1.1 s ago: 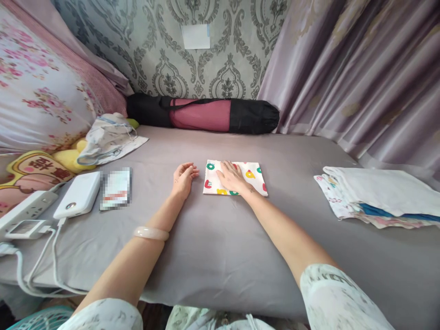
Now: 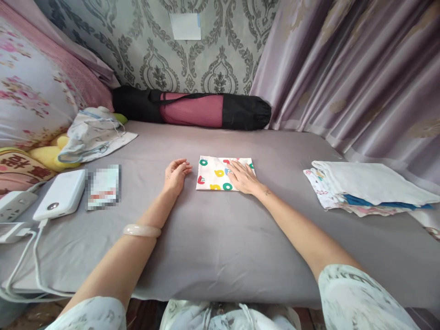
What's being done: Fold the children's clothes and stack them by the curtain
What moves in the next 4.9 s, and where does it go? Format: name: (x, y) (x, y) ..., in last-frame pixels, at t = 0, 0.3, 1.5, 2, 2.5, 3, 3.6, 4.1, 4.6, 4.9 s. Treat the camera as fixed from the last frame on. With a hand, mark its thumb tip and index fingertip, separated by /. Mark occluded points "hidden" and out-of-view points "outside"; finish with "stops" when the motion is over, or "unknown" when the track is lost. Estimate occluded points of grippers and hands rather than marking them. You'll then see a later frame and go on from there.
white child's garment with colorful letters: (227, 173) (227, 173) (227, 173) (227, 173) (227, 173) (229, 174) (231, 160) (232, 153) (228, 170) (229, 172)
left hand: (188, 163)/(185, 161) (189, 164)/(186, 161) (189, 164)/(186, 161) (188, 164)/(186, 162) (195, 167)/(194, 166) (207, 164)/(201, 159) (208, 144)/(204, 140) (204, 155)/(207, 148) (196, 181)/(204, 179) (210, 182)/(210, 180)
right hand: (230, 173)/(227, 165) (238, 170)/(236, 162) (230, 167)/(231, 160) (221, 169)/(221, 163) (258, 166)/(256, 173) (246, 168)/(248, 170) (254, 152)/(254, 148) (257, 159)/(254, 158) (260, 180)/(251, 181) (244, 181)/(243, 179)

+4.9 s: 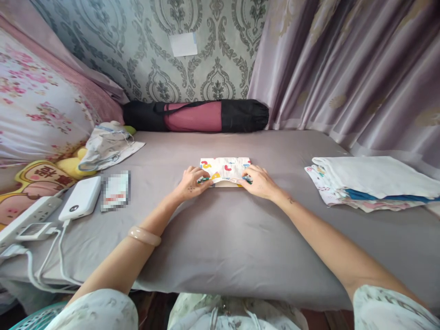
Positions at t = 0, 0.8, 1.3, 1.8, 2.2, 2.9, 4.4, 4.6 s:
left hand: (210, 183)/(210, 181) (213, 183)/(209, 187) (217, 185)/(215, 186) (216, 182)/(216, 184) (216, 182)/(213, 185) (209, 183)/(221, 184) (218, 182)/(216, 180) (214, 181)/(214, 179)
right hand: (242, 180)/(242, 179) (239, 183)/(237, 186) (232, 183)/(235, 185) (234, 181)/(233, 183) (234, 180)/(234, 182) (237, 182)/(235, 181) (222, 182)/(228, 178) unknown

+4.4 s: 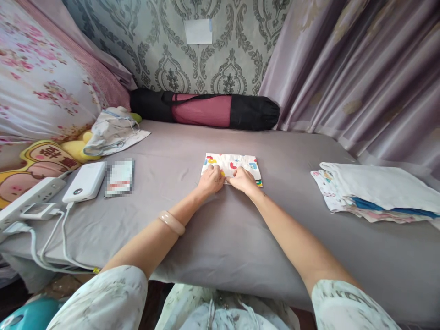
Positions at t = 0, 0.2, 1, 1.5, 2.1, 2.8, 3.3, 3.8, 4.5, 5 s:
left hand: (223, 178)/(220, 176) (219, 177)/(219, 174) (214, 178)/(217, 177) (227, 176)/(224, 166) (226, 169)/(224, 167) (228, 164)/(228, 160) (215, 164)/(215, 160) (214, 166)/(213, 159) (213, 167)/(213, 160) (210, 164)/(210, 158)

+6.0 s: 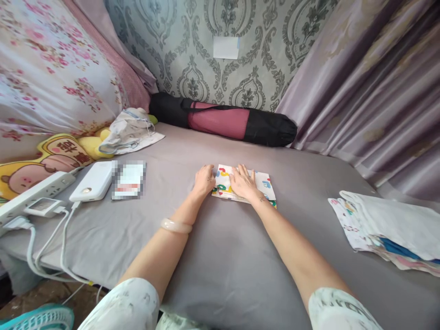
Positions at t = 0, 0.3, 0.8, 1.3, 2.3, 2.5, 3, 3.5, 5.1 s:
left hand: (210, 173)/(215, 167) (206, 169)/(212, 163) (205, 169)/(207, 162) (201, 168)/(203, 160) (209, 168)/(212, 164) (218, 172)/(221, 168) (226, 180)/(228, 173) (231, 182)/(230, 174) (223, 176)/(218, 177)
right hand: (231, 175)/(233, 169) (226, 176)/(229, 169) (218, 174)/(222, 166) (212, 173)/(216, 166) (226, 172)/(229, 165) (235, 176)/(237, 169) (245, 174)/(247, 168) (253, 177)/(255, 172) (266, 187)/(268, 189)

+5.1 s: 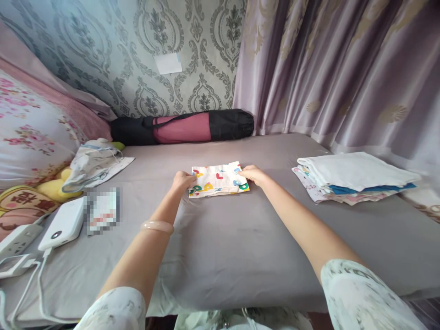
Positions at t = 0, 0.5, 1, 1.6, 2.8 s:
white child's garment with colorful letters: (218, 180) (219, 178) (280, 162) (360, 163) (359, 170)
left hand: (197, 177)/(193, 180) (203, 170)/(197, 172) (255, 154)/(248, 155) (329, 154)/(322, 156) (331, 165)/(327, 162)
right hand: (238, 175)/(239, 176) (243, 174)/(247, 174) (310, 158)/(324, 156) (393, 155)/(412, 153) (381, 153)/(386, 146)

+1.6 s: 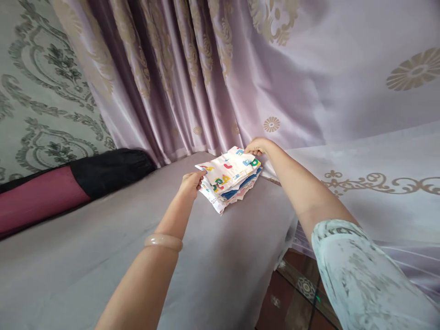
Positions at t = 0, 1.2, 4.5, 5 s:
left hand: (207, 171)/(203, 175) (213, 178)/(213, 175) unknown

